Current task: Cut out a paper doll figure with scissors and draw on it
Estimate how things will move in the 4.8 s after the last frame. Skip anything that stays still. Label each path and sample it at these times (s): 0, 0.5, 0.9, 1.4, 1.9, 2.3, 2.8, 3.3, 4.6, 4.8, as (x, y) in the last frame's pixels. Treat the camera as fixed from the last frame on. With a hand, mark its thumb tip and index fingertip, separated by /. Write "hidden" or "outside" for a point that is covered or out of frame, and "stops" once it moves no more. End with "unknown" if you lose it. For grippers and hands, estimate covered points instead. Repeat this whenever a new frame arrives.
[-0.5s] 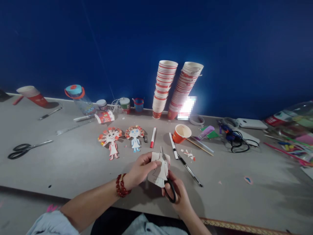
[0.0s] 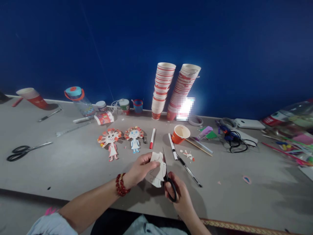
black-handled scissors: (167, 178) (175, 163) (180, 152) (182, 155) (184, 154) (178, 157) (174, 179) (175, 182) (170, 179) (170, 179)
white paper doll cutout: (157, 169) (158, 180) (161, 167) (159, 166) (160, 163) (157, 161) (154, 157) (158, 160) (161, 166) (161, 166)
left hand: (161, 163)/(162, 163) (162, 173)/(161, 176) (163, 165)/(157, 166) (161, 159)/(156, 160) (162, 162)/(160, 156) (157, 157)/(159, 153) (155, 154)/(158, 150) (158, 158)/(160, 158) (161, 163)/(163, 164) (161, 163)/(162, 165)

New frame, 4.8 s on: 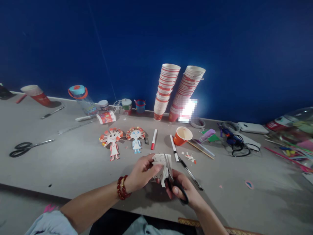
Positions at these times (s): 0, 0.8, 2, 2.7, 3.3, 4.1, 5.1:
left hand: (162, 165)/(164, 167) (162, 165)/(166, 166) (163, 166)/(163, 171) (162, 164)/(163, 166) (162, 164)/(163, 168) (161, 163)/(162, 167) (160, 160)/(159, 158)
right hand: (175, 190)/(162, 182) (171, 188)/(163, 178) (171, 190)/(166, 184) (169, 192)/(160, 182) (166, 189)/(160, 181) (163, 183)/(169, 184) (170, 186)/(176, 185)

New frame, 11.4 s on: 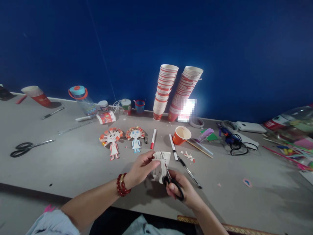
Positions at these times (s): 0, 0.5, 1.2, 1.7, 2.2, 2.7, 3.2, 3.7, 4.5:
white paper doll cutout: (161, 166) (161, 166) (162, 166) (162, 166) (162, 167) (162, 168) (161, 173) (163, 173) (164, 174)
right hand: (169, 185)/(169, 184) (168, 185)/(166, 184) (166, 183)/(167, 182) (165, 185)/(162, 183) (166, 187)/(162, 183) (164, 187)/(160, 183) (160, 202)/(159, 189) (157, 188)/(158, 181) (159, 184)/(156, 180)

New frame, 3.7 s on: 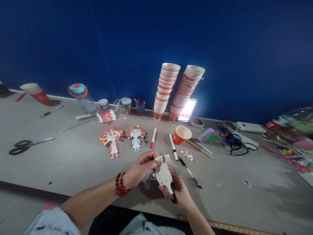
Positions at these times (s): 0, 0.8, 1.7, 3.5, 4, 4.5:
white paper doll cutout: (163, 173) (164, 173) (166, 175) (173, 173) (175, 171) (175, 169)
right hand: (157, 187)/(158, 180) (159, 183)/(156, 179) (165, 186)/(158, 180) (164, 183)/(163, 184) (162, 182)/(160, 181) unknown

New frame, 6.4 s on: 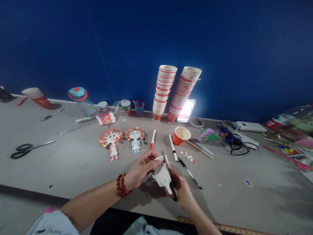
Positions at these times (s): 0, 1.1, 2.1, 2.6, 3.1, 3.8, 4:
white paper doll cutout: (163, 176) (163, 179) (163, 178) (162, 177) (158, 173) (155, 167) (155, 167)
right hand: (161, 181)/(165, 183) (161, 187)/(163, 186) (161, 186)/(162, 184) (167, 189)/(170, 184) (162, 183)/(171, 184) (159, 180)/(170, 182) (158, 180)/(169, 182)

